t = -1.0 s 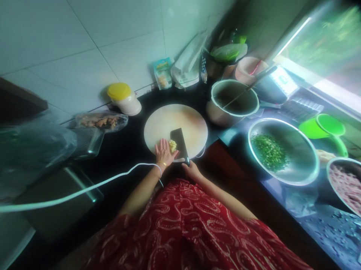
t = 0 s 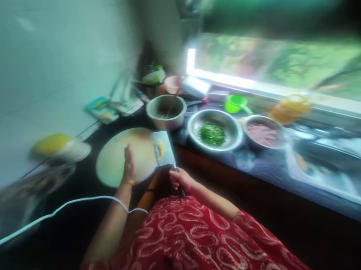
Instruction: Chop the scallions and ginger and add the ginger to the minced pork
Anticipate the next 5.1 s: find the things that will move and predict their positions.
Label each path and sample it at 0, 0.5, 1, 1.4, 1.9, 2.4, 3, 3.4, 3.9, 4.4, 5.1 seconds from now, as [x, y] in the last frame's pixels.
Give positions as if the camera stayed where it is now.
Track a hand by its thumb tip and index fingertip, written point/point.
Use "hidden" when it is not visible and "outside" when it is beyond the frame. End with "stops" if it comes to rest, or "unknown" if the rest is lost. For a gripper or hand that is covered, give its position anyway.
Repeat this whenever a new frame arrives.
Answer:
steel cleaver: [165, 151] [295, 141] [312, 115] [302, 123] [310, 128] [329, 120] [316, 128] [287, 132] [330, 155] [343, 142] outside
chopped ginger: [160, 149] [289, 138] [299, 115] [268, 125] [264, 126] [260, 127] stops
left hand: [131, 152]/[131, 144] [251, 136]/[243, 128] [296, 128]/[297, 121] [279, 130]/[278, 123] [277, 124]/[270, 120] [288, 137]/[285, 128] [269, 115]/[266, 109] [313, 148]/[314, 138] [284, 118]/[282, 113] [295, 130]/[292, 125] [314, 142]/[309, 138]
right hand: [170, 172]/[175, 173] [281, 160]/[282, 163] [292, 134]/[294, 134] [291, 138]/[293, 140] [307, 149]/[308, 149] [315, 143]/[317, 143] [325, 155]/[320, 152] [324, 152]/[313, 150] outside/[353, 177] [341, 156]/[337, 154] outside

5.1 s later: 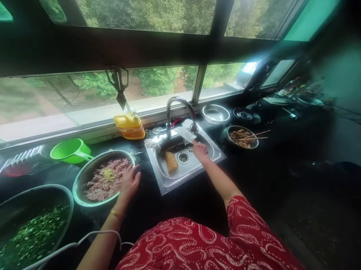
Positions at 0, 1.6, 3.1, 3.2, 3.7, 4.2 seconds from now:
steel cleaver: [186, 135] [192, 133] [185, 142] [184, 142] [189, 143] [185, 144]
left hand: [140, 172]/[140, 166] [105, 240]/[98, 236] [203, 144]/[200, 136] [202, 143]/[198, 136] [197, 146]/[195, 139] [194, 146]/[192, 140]
right hand: [196, 147]/[192, 141] [207, 144]/[201, 139] [207, 152]/[202, 149] [208, 152]/[203, 148] [209, 151]/[204, 148] [206, 151]/[201, 148]

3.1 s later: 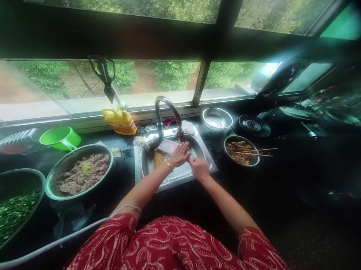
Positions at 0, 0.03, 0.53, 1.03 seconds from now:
left hand: [190, 153]/[189, 144] [189, 152]/[187, 143] [183, 154]/[184, 146] [180, 154]/[181, 146]

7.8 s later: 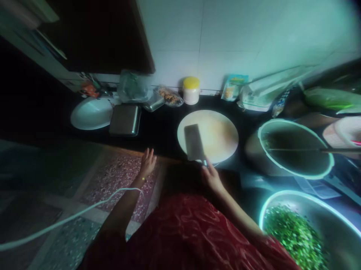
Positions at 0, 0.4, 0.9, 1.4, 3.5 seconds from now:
steel cleaver: [195, 144] [237, 183] outside outside hidden
right hand: [202, 167]/[205, 158] [220, 207]/[240, 207] outside outside unknown

